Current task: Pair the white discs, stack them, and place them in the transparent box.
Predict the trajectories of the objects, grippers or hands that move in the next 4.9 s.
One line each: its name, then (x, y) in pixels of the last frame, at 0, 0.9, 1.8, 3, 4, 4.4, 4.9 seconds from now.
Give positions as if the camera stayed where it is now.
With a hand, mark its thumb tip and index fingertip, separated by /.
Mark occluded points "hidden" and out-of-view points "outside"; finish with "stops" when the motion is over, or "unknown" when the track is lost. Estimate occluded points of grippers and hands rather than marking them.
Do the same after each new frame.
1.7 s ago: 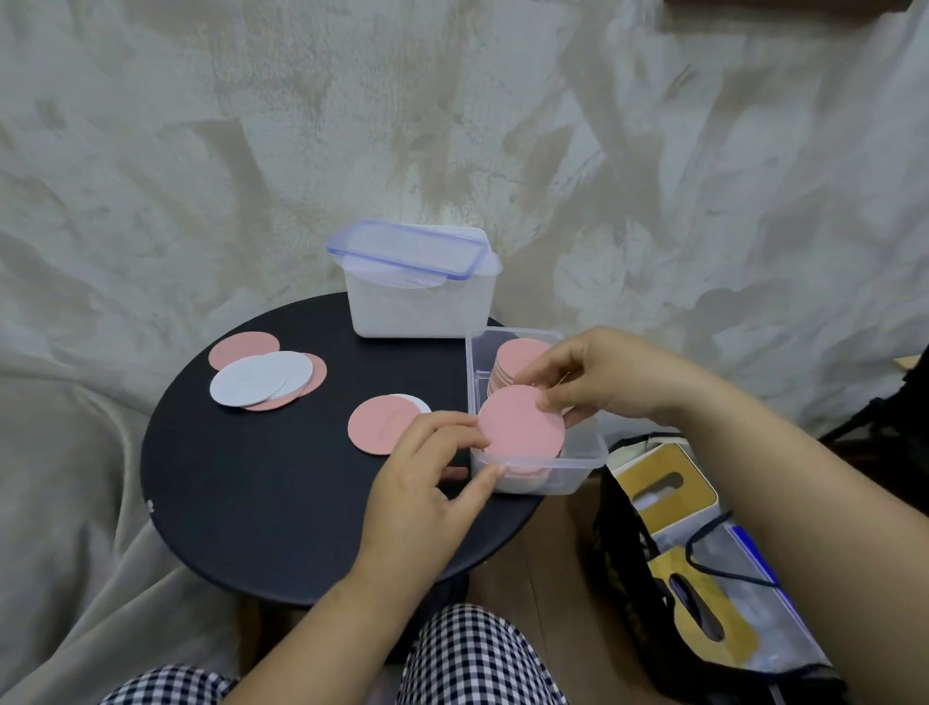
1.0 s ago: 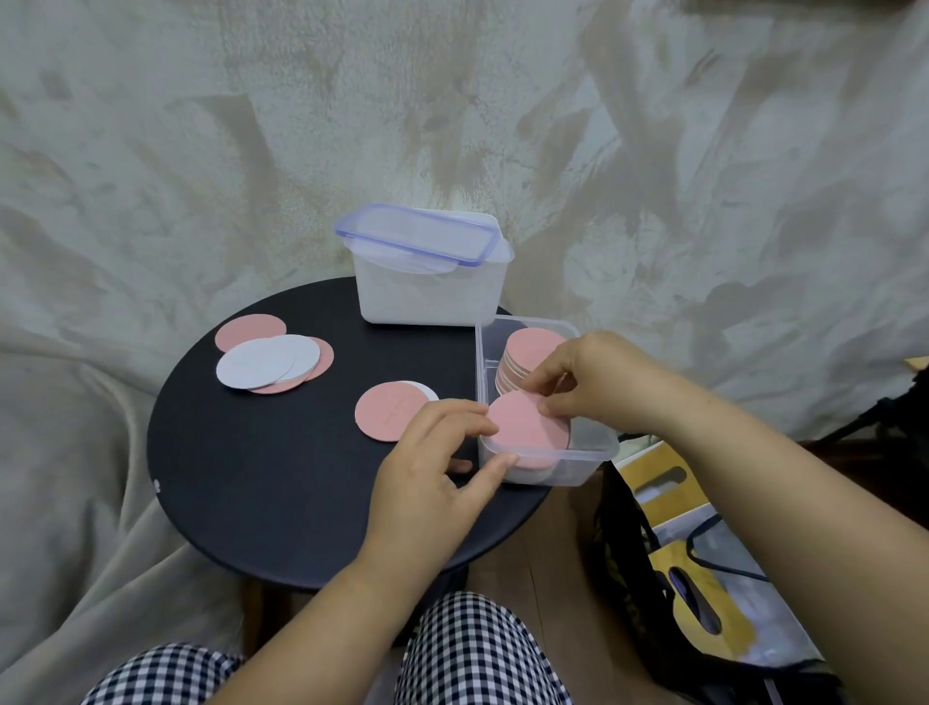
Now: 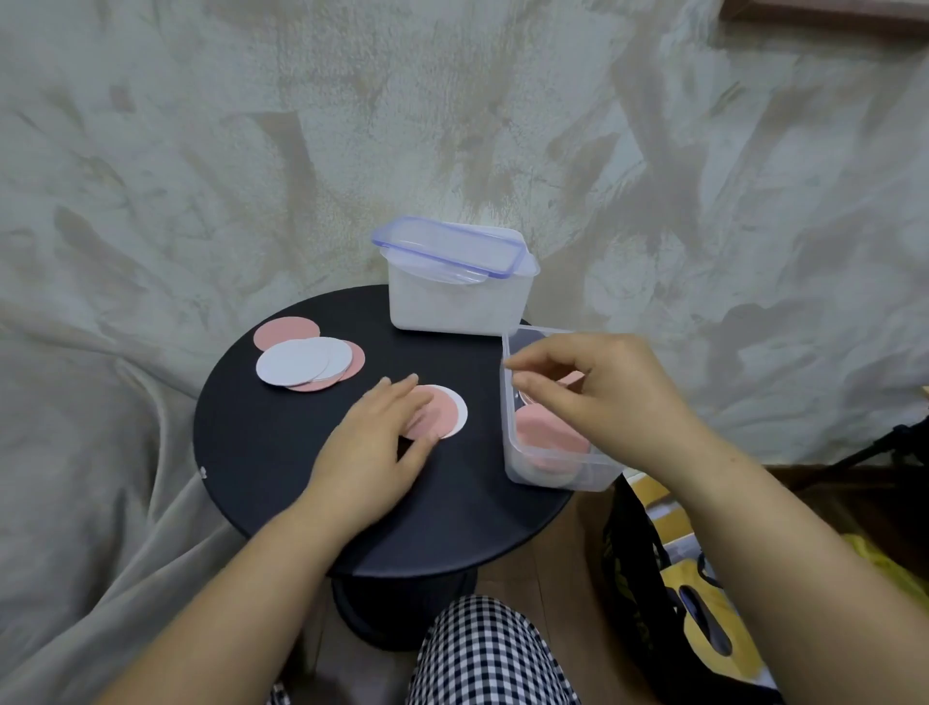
pink disc: (431, 413) (314, 491) (224, 472) (281, 419) (379, 433) (380, 433) (383, 440)
white disc: (456, 408) (365, 485) (286, 447) (316, 395) (385, 458) (383, 459) (387, 467)
white disc: (290, 363) (290, 363) (290, 363) (350, 412) (389, 457) (387, 458) (389, 466)
left hand: (432, 425)/(435, 386) (319, 535)/(325, 486) (230, 445)/(247, 431) (290, 398)/(302, 385) (351, 460)/(353, 423) (342, 462)/(345, 429) (347, 475)/(348, 441)
right hand: (515, 377)/(498, 366) (365, 571)/(369, 483) (350, 427)/(340, 407) (371, 388)/(352, 380) (415, 454)/(407, 408) (419, 453)/(406, 409) (428, 459)/(410, 429)

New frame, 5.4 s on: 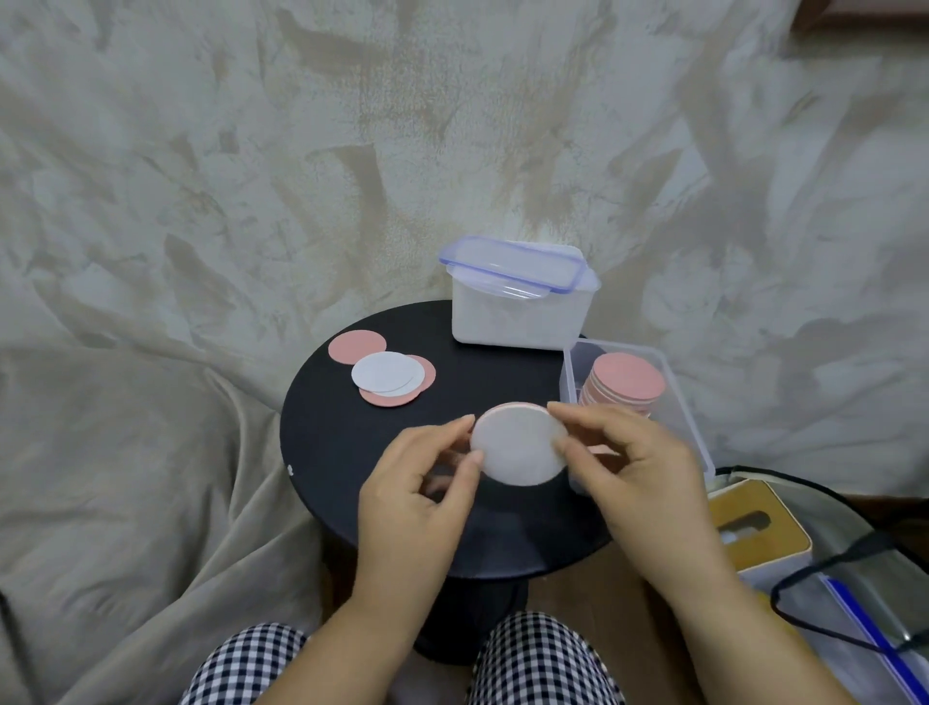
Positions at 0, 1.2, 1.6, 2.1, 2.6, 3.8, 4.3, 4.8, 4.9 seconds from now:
white disc: (518, 445) (616, 444) stops
white disc: (518, 445) (617, 444) stops
white disc: (382, 371) (382, 371) (382, 371) (382, 371) (387, 371) (359, 499) (342, 459) (369, 497) (341, 493)
white disc: (414, 378) (414, 378) (414, 378) (414, 378) (414, 378) (433, 459) (449, 452) (397, 454) (368, 450)
pink disc: (390, 398) (390, 398) (390, 398) (390, 398) (390, 398) (390, 398) (390, 398) (390, 398) (437, 453)
left hand: (474, 454)/(478, 419) (601, 471)/(592, 429) (604, 471)/(591, 430) (601, 470)/(589, 428) (371, 383)/(373, 351) (367, 556)/(369, 504) (311, 445)/(333, 439) (366, 471)/(374, 461) (341, 467)/(348, 462)
right hand: (553, 438)/(538, 406) (630, 418)/(604, 409) (624, 435)/(606, 412) (623, 434)/(610, 415) (450, 373)/(437, 362) (446, 488)/(438, 452) (480, 459)/(463, 448) (447, 459)/(442, 436) (435, 473)/(429, 433)

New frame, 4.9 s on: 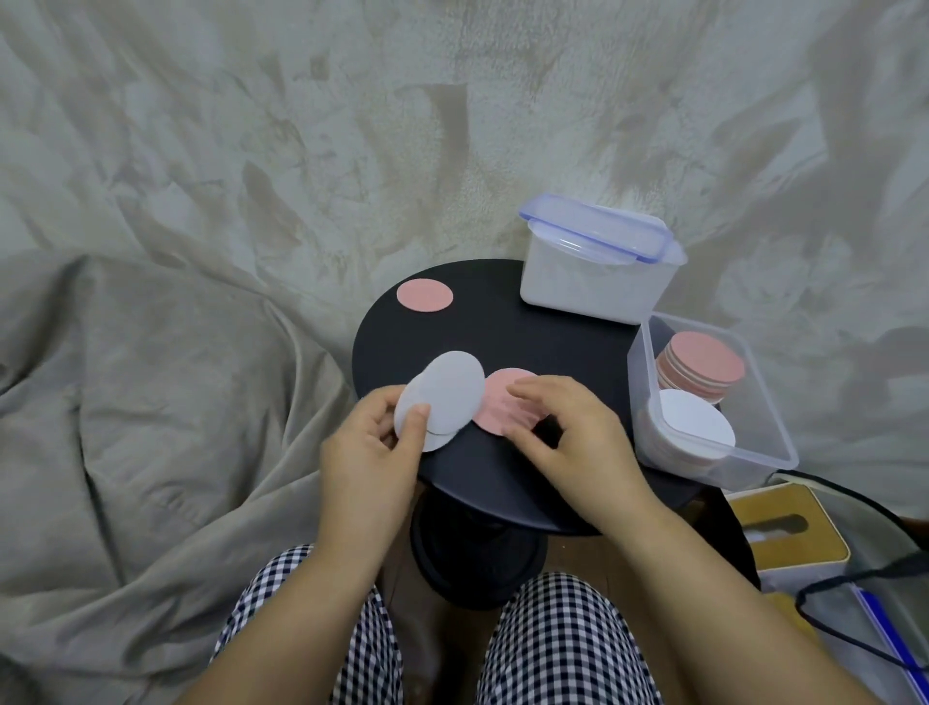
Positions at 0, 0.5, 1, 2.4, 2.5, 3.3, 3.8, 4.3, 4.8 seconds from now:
white disc: (422, 427) (402, 427) (486, 435) hidden hidden hidden hidden hidden hidden
white disc: (450, 391) (426, 384) (495, 394) hidden hidden hidden hidden hidden hidden
pink disc: (501, 407) (515, 382) (527, 411) (542, 445) (538, 447) (753, 383) (706, 415) (696, 420) (696, 422)
left hand: (422, 404)/(431, 399) (399, 398)/(408, 396) (494, 419)/(501, 402) (504, 445)/(517, 415) (499, 448)/(515, 417) (681, 444)/(685, 395) (684, 447)/(683, 406) stops
right hand: (507, 423)/(504, 385) (540, 380)/(527, 378) (555, 394)/(552, 371) (579, 449)/(574, 399) (572, 454)/(569, 398) (785, 375)/(773, 355) (726, 400)/(705, 383) (712, 409)/(700, 391) (710, 410)/(697, 389)

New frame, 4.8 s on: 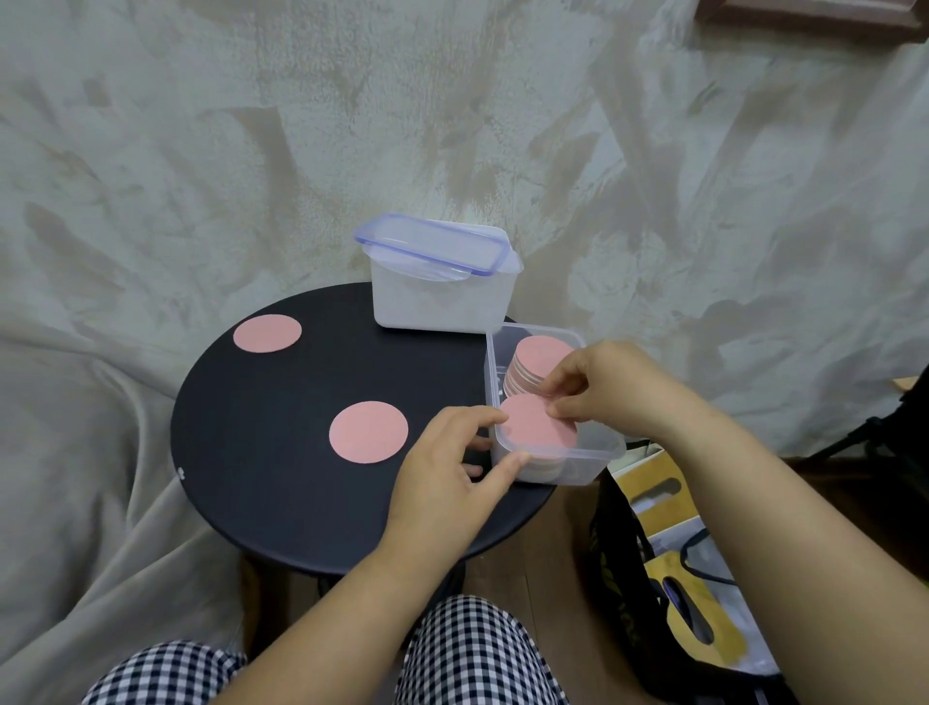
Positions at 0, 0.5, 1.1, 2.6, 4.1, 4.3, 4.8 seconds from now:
pink disc: (369, 432) (369, 432) (368, 443) (393, 469) (567, 387) (583, 396) (543, 415)
pink disc: (267, 333) (267, 333) (283, 353) (390, 470) (567, 387) (583, 396) (544, 415)
left hand: (523, 456)/(512, 411) (380, 396)/(393, 371) (288, 380)/(285, 351) (362, 476)/(382, 447) (488, 454)/(487, 421) (522, 449)/(516, 422) (524, 450)/(514, 423)
right hand: (549, 410)/(538, 391) (475, 368)/(475, 353) (349, 471)/(353, 432) (414, 465)/(395, 417) (597, 383)/(591, 356) (615, 388)/(603, 365) (571, 395)/(553, 375)

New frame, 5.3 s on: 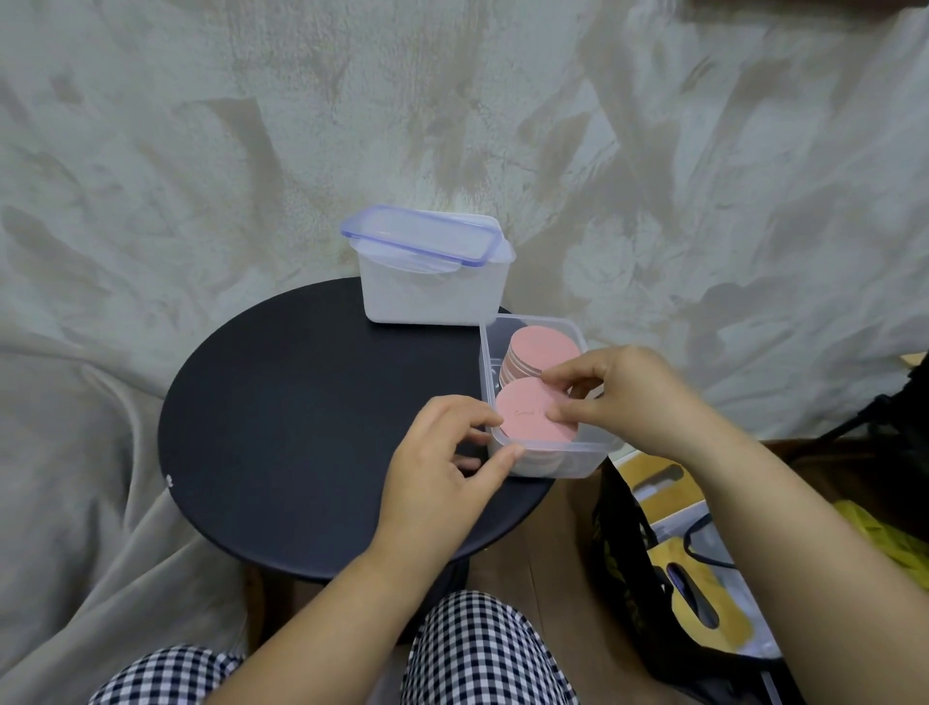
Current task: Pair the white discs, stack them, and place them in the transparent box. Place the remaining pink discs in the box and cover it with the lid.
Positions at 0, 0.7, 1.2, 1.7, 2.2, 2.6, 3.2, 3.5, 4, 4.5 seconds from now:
transparent plastic box: (546, 400) (546, 400) (525, 407) (462, 429) (415, 429) (395, 381) (398, 391) stops
clear lid with blue rim: (425, 237) (425, 237) (425, 237) (425, 237) (425, 237) (425, 237) (425, 237) (424, 231) (364, 224) (214, 292)
pink disc: (536, 413) (533, 414) (508, 420) (430, 434) (363, 416) (346, 362) (349, 370) stops
pink disc: (536, 413) (533, 414) (508, 420) (430, 434) (363, 416) (346, 362) (349, 370) stops
left hand: (519, 448)/(507, 418) (519, 446)/(506, 418) (500, 458)/(477, 433) (492, 567)/(356, 396) (367, 497)/(295, 420) (335, 426)/(300, 356) (339, 242)/(328, 238) (367, 217)/(362, 230) (308, 221)/(308, 216) (148, 303)/(133, 301)
right hand: (550, 409)/(538, 375) (545, 421)/(534, 380) (578, 351)/(591, 321) (520, 410)/(536, 357) (484, 446)/(500, 386) (461, 400)/(471, 357) (500, 256)/(525, 234) (491, 250)/(483, 247) (490, 266)/(495, 244) (489, 250)/(494, 248)

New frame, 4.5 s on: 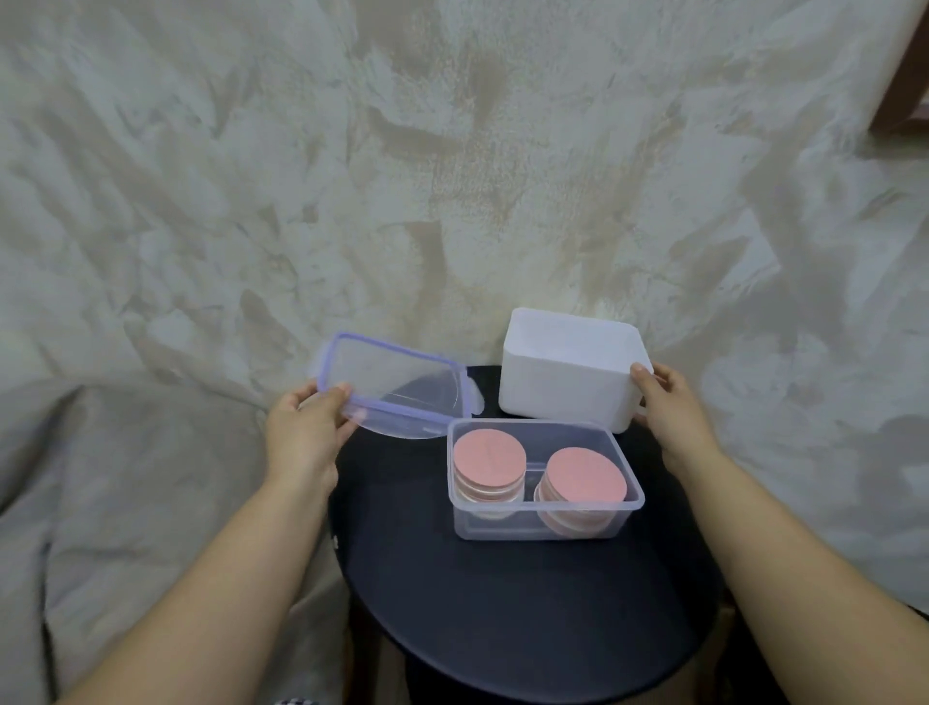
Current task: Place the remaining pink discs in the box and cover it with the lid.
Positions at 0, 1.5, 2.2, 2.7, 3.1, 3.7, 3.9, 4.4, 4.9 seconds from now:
clear lid with blue rim: (398, 384) (430, 479) stops
white plastic tub: (572, 368) (576, 364) (548, 342) (535, 374) (567, 378) (558, 414) (561, 409) (592, 362) (610, 313)
pink and white disc stack: hidden (535, 381) (509, 394) (494, 428) (530, 432) (528, 449) (530, 446) (404, 386) (505, 305)
left hand: (342, 383)/(328, 379) (507, 368)/(522, 372) (445, 393)/(463, 351) (426, 421)/(434, 375) (526, 397)/(529, 352) (522, 443)/(544, 404) (514, 431)/(534, 405) (396, 393)/(402, 377) (502, 317)/(495, 307)
right hand: (635, 362)/(637, 358) (633, 395)/(632, 360) (629, 432)/(645, 322) (602, 500)/(640, 353) (624, 499)/(675, 355) (641, 550)/(677, 372) (631, 541)/(696, 369) (655, 459)/(723, 343) (673, 334)/(690, 303)

